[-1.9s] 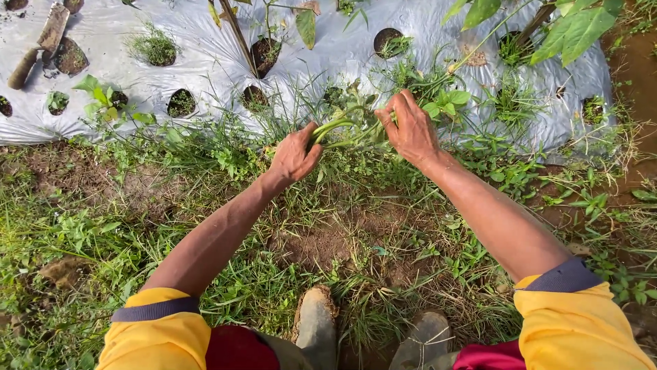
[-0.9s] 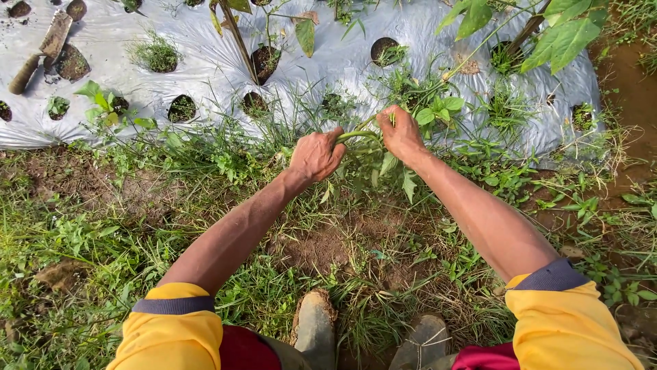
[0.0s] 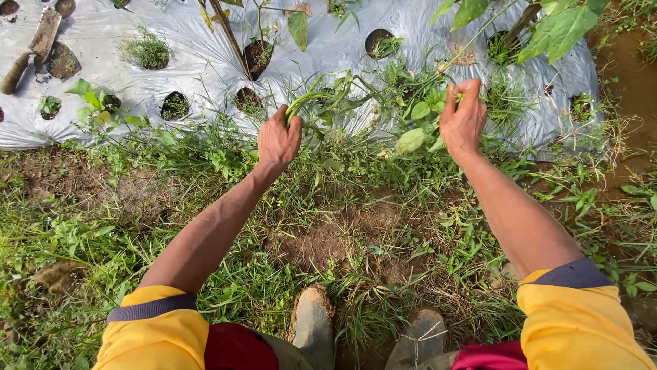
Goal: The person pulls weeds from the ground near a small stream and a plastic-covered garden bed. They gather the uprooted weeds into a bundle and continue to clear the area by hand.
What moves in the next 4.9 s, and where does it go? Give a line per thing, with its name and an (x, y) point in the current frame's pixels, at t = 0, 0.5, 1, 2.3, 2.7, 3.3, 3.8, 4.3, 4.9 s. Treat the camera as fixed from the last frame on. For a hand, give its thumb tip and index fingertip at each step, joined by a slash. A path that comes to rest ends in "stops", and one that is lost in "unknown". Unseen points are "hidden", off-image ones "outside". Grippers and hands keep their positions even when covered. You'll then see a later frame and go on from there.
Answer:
bundle of leafy green weed stems: (323, 103) (330, 116) (339, 124) (369, 119) (381, 119) (349, 116) (325, 112) (340, 139) (352, 141)
left hand: (295, 114)/(295, 122) (305, 125)/(304, 131) (314, 131)/(312, 137) (351, 113)/(347, 113) (365, 117)/(358, 116) (335, 129)/(333, 134) (338, 123)/(311, 118) (343, 123)/(335, 127) (363, 138)/(352, 129)
right hand: (456, 86)/(456, 92) (361, 127)/(355, 116) (362, 139)/(360, 129) (394, 86)/(398, 87) (407, 83)/(408, 89) (500, 108)/(489, 118) (414, 107)/(414, 111) (358, 109)/(352, 123) (381, 104)/(374, 106)

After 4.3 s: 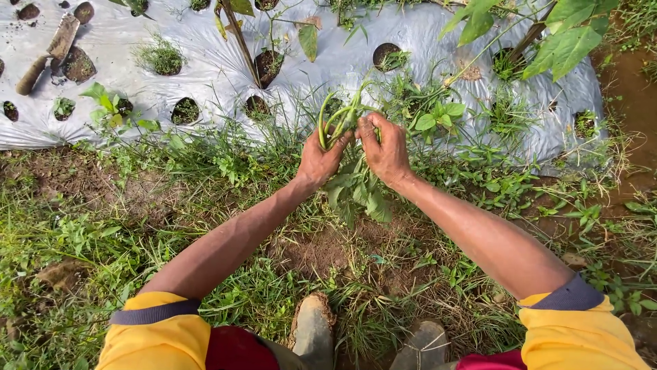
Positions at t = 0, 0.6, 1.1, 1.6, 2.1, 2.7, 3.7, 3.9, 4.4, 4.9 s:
bundle of leafy green weed stems: (347, 149) (359, 151) (359, 152) (352, 152) (342, 142) (353, 103) (358, 117) (370, 114) (399, 123) (416, 114)
left hand: (350, 133)/(342, 137) (369, 149)/(358, 140) (375, 156)/(356, 137) (363, 158)/(346, 140) (352, 151)/(338, 134) (369, 117)/(352, 100) (378, 121)/(361, 112) (391, 128)/(374, 113) (410, 135)/(395, 120) (388, 115)/(384, 114)
right hand: (366, 121)/(360, 134) (388, 116)/(382, 118) (387, 111)/(387, 102) (370, 119)/(370, 109) (366, 127)/(364, 124) (366, 104)/(372, 90) (379, 146)/(400, 112) (379, 146)/(402, 107) (408, 148)/(419, 119) (442, 117)/(468, 114)

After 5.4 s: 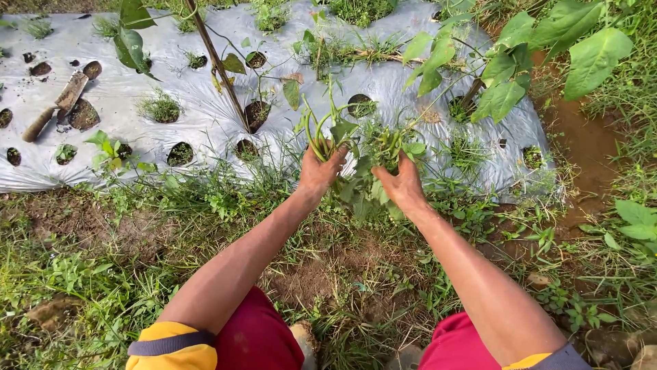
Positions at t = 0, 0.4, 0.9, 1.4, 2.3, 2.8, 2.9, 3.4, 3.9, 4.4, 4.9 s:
bundle of leafy green weed stems: (368, 156) (362, 162) (370, 159) (376, 155) (380, 152) (385, 152) (385, 152) (387, 153) (398, 152) (462, 155) (360, 163)
left hand: (344, 149)/(338, 146) (358, 148)/(346, 147) (339, 136)/(347, 140) (339, 148)/(350, 154) (338, 140)/(350, 151) (350, 144)/(363, 162) (347, 144)/(362, 164) (334, 135)/(344, 155) (327, 126)/(339, 144) (288, 131)/(298, 150) (306, 134)/(312, 142)
right hand: (378, 176)/(402, 160) (352, 189)/(379, 168) (375, 171)/(382, 174) (371, 166)/(383, 187) (378, 153)/(386, 169) (383, 156)/(388, 170) (386, 157)/(388, 169) (382, 155)/(393, 164) (415, 142)/(429, 156) (461, 150)/(472, 160) (343, 174)/(358, 161)

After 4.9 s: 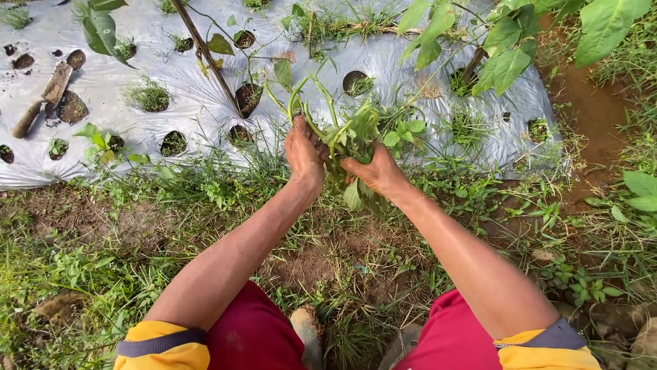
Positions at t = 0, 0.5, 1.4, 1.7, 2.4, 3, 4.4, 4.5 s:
bundle of leafy green weed stems: (357, 146) (368, 137) (408, 136) (433, 140) (355, 148) (345, 156) (379, 121) (378, 123)
left hand: (298, 117)/(306, 125) (314, 117)/(325, 135) (350, 121)/(360, 143) (349, 120)/(355, 145) (288, 104)/(299, 127) (268, 100)/(284, 124) (323, 119)/(334, 115) (337, 119)/(342, 120)
right hand: (339, 159)/(355, 144) (356, 141)/(374, 152) (413, 116)/(434, 129) (457, 124)/(463, 132) (332, 170)/(353, 156) (337, 182)/(341, 181) (379, 139)/(395, 158) (378, 139)/(395, 158)

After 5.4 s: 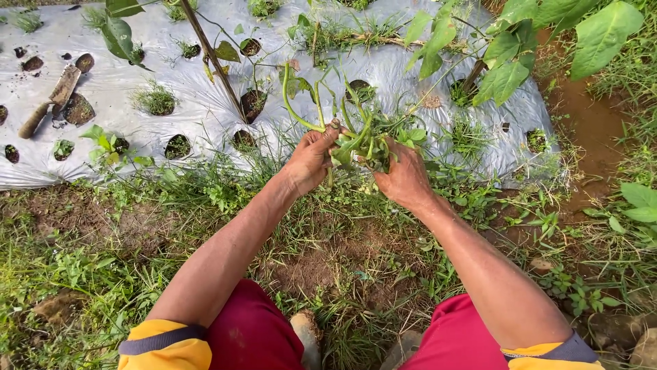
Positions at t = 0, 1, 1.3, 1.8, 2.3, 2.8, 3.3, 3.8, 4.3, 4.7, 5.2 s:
bundle of leafy green weed stems: (368, 144) (370, 138) (368, 141) (365, 145) (367, 152) (411, 132) (413, 131) (390, 139) (382, 142) (387, 149) (358, 167)
left hand: (342, 128)/(333, 143) (349, 129)/(344, 140) (352, 127)/(349, 142) (339, 135)/(339, 141) (337, 130)/(338, 142) (327, 137)/(329, 143) (334, 145)/(337, 148) (367, 165)/(369, 165) (360, 170)/(356, 166) (372, 188)/(369, 183) (375, 206)/(366, 184)
right hand: (374, 170)/(382, 141) (364, 157)/(379, 136) (368, 158)/(387, 132) (362, 165)/(378, 144) (362, 173)/(377, 144) (383, 140)/(400, 128) (395, 133)/(413, 139) (380, 148)/(396, 150) (360, 153)/(392, 151) (376, 155)/(391, 163) (359, 151)/(364, 158)

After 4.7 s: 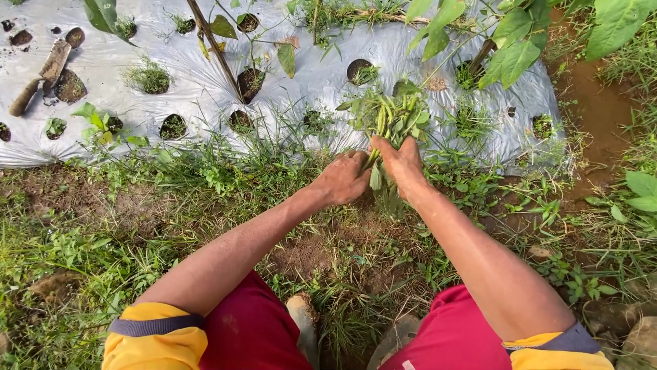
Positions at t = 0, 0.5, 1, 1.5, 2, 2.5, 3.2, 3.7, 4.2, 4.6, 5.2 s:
bundle of leafy green weed stems: (388, 132) (357, 149) (323, 142) (346, 145) (502, 193) (559, 204) (469, 201) (494, 209) (471, 203) (479, 196) (486, 194)
broad-leaved green weed: (644, 193) (644, 193) (644, 193) (644, 193) (644, 193) (644, 193) (611, 198) outside outside outside (569, 316)
left hand: (371, 172)/(369, 166) (374, 189)/(366, 167) (338, 166)/(320, 163) (355, 171)/(336, 165) (489, 223)/(480, 216) (552, 232)/(521, 205) (463, 224)/(445, 206) (472, 227)/(461, 210) (460, 205)/(452, 225) (474, 199)/(455, 217) (467, 205)/(473, 208)
right hand: (376, 138)/(392, 147) (359, 132)/(364, 140) (350, 140)/(324, 150) (430, 114)/(441, 103) (593, 230)/(620, 219) (636, 230)/(647, 237) (610, 224)/(616, 206) outside outside outside (562, 330)/(584, 316)

